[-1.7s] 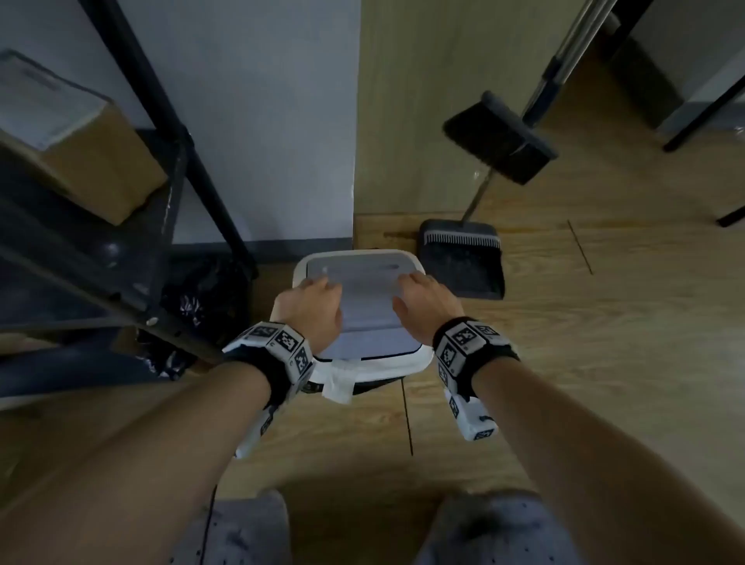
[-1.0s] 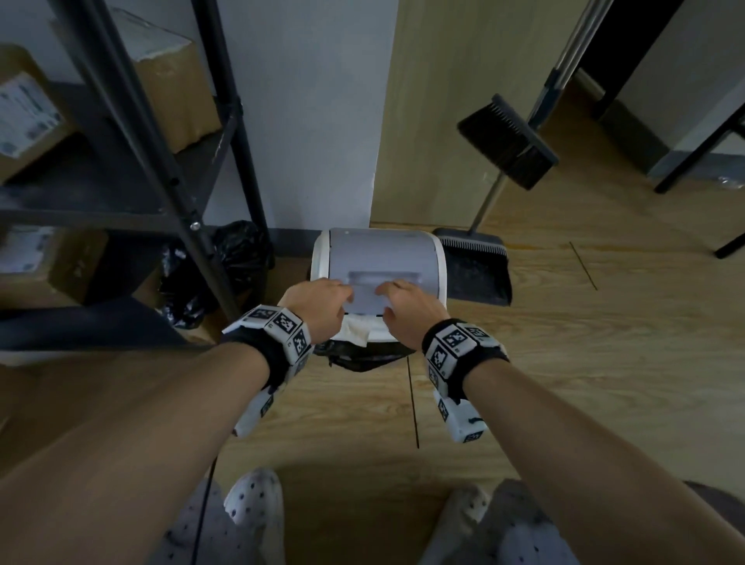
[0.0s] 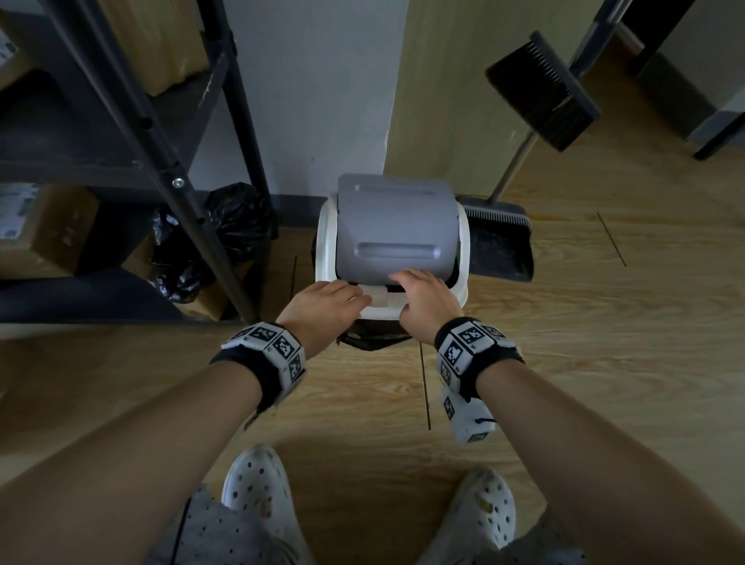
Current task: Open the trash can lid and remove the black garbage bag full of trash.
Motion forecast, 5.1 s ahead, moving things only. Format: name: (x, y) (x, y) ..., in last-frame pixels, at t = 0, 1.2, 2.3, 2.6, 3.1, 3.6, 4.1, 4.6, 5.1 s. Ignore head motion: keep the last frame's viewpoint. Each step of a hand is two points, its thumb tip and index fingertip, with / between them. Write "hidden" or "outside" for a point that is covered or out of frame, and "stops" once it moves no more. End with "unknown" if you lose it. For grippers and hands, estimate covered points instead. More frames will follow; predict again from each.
gray and white trash can lid: (393, 242) (394, 247) (394, 251) (393, 252) (395, 254) (397, 244) (418, 223) (553, 253) (605, 355)
left hand: (342, 337)/(358, 315) (352, 291)/(371, 266) (343, 261)/(327, 221) (340, 263)/(325, 222) (345, 269)/(325, 250) (350, 255)/(335, 247) (365, 241)/(343, 222) (475, 281)/(451, 237) (542, 368)/(520, 330)
right hand: (411, 305)/(389, 272) (413, 296)/(398, 274) (455, 265)/(455, 240) (455, 267)/(456, 243) (452, 279)/(456, 255) (457, 273)/(466, 242) (475, 272)/(489, 252) (618, 332)/(619, 297) (657, 432)/(649, 407)

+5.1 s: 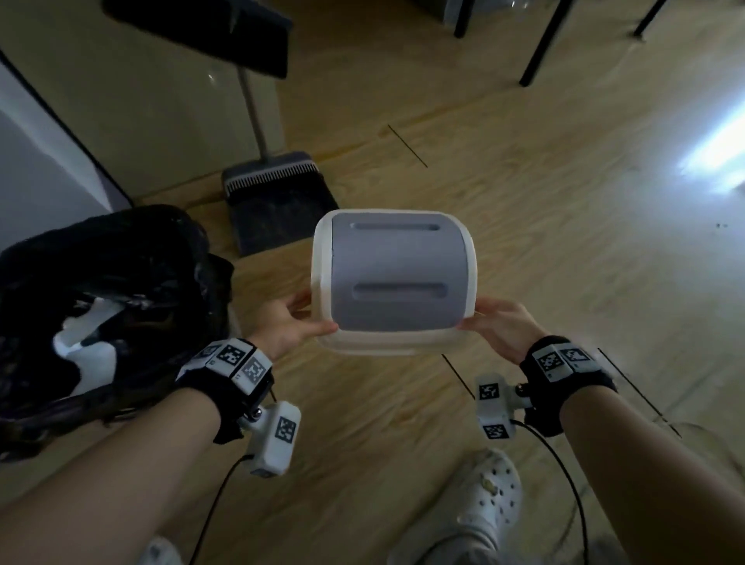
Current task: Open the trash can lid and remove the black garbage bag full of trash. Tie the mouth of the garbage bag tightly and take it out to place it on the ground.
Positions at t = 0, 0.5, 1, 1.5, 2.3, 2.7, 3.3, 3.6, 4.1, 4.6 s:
gray and white trash can lid: (395, 280) (380, 315) (381, 312) (372, 318) stops
black garbage bag: (105, 320) (105, 320) (105, 320) (105, 320) (150, 298) (169, 290) (172, 292) (173, 301) (176, 299) (157, 300)
left hand: (336, 328)/(314, 295) (337, 353)/(319, 333) (337, 347)/(324, 316) (267, 327)/(266, 309) outside (6, 460)/(15, 434) (34, 443)/(51, 432) (62, 454)/(45, 427) (31, 440)/(43, 444) outside
right hand: (460, 330)/(452, 307) (426, 350)/(426, 331) (426, 332)/(437, 317) (362, 317)/(364, 288) (83, 429)/(85, 398) (64, 418)/(50, 390) (47, 416)/(66, 414) (52, 448)/(76, 419) (74, 447)/(84, 403) (17, 442)/(41, 409)

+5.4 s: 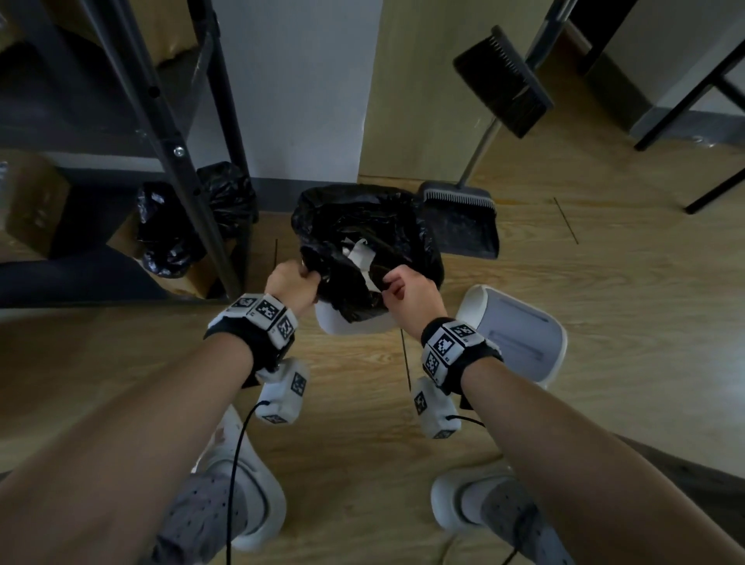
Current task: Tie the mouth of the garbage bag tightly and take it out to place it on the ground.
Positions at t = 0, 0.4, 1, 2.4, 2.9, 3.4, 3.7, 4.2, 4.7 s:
left hand: (315, 274)/(312, 290) (327, 255)/(324, 255) (344, 255)/(357, 238) (364, 233)/(366, 233) (352, 223)/(356, 219) (364, 242)/(363, 237) (349, 231)/(348, 230) (334, 205)/(336, 205) (346, 213)/(354, 214)
right hand: (386, 289)/(383, 280) (363, 309)/(359, 286) (386, 286)/(384, 286) (419, 272)/(411, 263) (431, 296)/(422, 289) (453, 284)/(454, 287) (453, 232)/(452, 236) (453, 215)/(443, 214) (429, 218)/(426, 231)

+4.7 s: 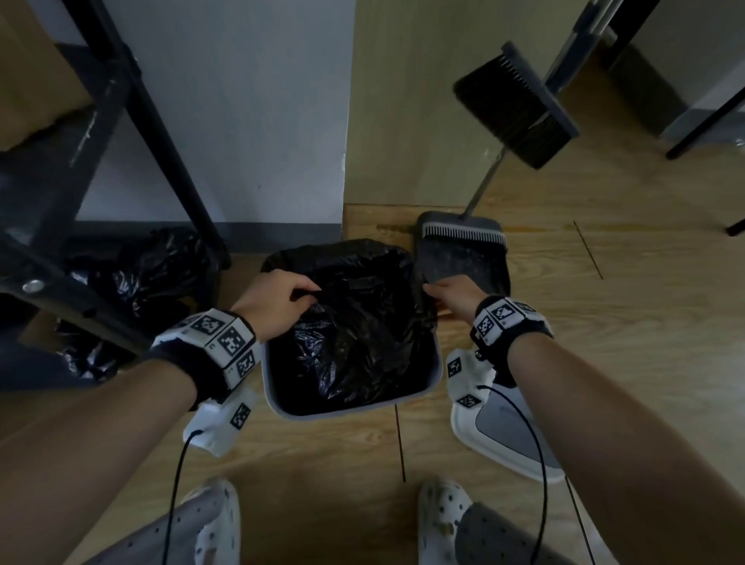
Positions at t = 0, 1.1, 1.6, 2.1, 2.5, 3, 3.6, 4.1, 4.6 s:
black garbage bag: (352, 326) (353, 320) (349, 322) (334, 351) (331, 381) (351, 386) (362, 377) (355, 382) (363, 388)
left hand: (315, 294)/(326, 291) (289, 355)/(325, 336) (299, 341)/(333, 338) (276, 405)/(283, 400) (269, 383)/(246, 394) (333, 275)/(322, 303) (371, 271)/(371, 297) (353, 281)/(363, 310) (368, 292)/(366, 295)
right hand: (423, 286)/(420, 301) (385, 253)/(405, 256) (364, 217)/(368, 220) (366, 257)/(378, 268) (374, 246)/(383, 260) (381, 246)/(391, 256) (405, 248)/(357, 258) (367, 296)/(347, 267) (379, 314)/(373, 302)

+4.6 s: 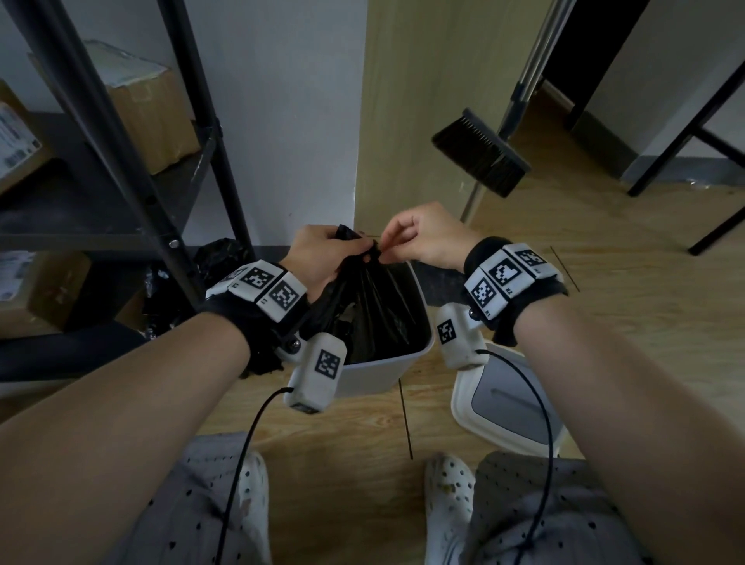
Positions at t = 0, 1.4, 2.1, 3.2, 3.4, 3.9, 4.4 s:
black garbage bag: (372, 309) (357, 307) (362, 308) stops
left hand: (374, 242)/(373, 247) (327, 241)/(326, 245) (351, 268)/(340, 249) (337, 239)/(339, 243) (307, 265)/(303, 265) (305, 265)/(303, 271) (292, 273)/(292, 277)
right hand: (381, 259)/(377, 250) (393, 258)/(385, 257) (406, 237)/(409, 237) (416, 253)/(424, 257) (431, 285)/(434, 288) (428, 256)/(455, 260) (443, 284)/(465, 286)

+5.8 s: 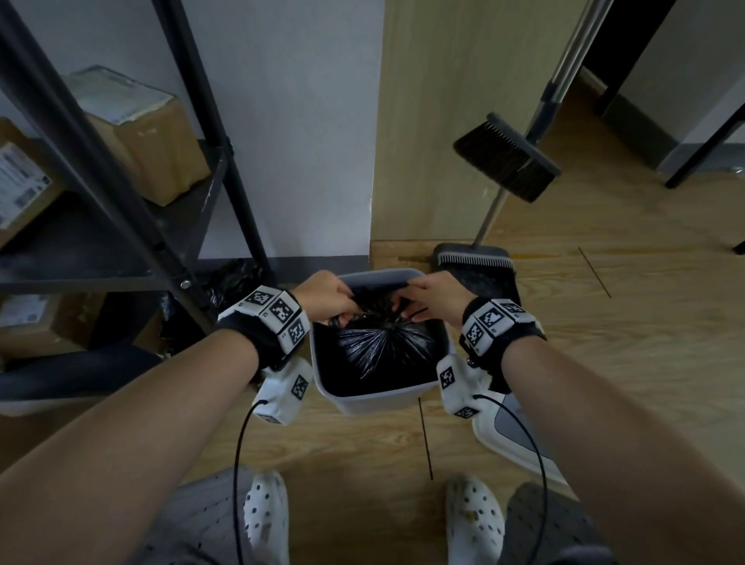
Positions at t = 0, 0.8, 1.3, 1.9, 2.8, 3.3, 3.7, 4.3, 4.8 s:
black garbage bag: (378, 347) (398, 317) (529, 236) (525, 236) (497, 255) (508, 274) (494, 299) (499, 287) (507, 295)
left hand: (361, 309)/(357, 315) (358, 177)/(365, 184) (506, 71)/(505, 81) (505, 162)/(504, 165) (486, 219)/(487, 221) (484, 217)/(486, 215) (473, 254)/(479, 258) (470, 238)/(476, 240) (451, 236)/(446, 241)
right hand: (401, 289)/(395, 298) (442, 162)/(427, 175) (622, 30)/(598, 53) (569, 159)/(566, 168) (534, 213)/(535, 212) (535, 220)/(531, 227) (521, 267)/(522, 268) (535, 246)/(534, 247) (533, 236)/(531, 246)

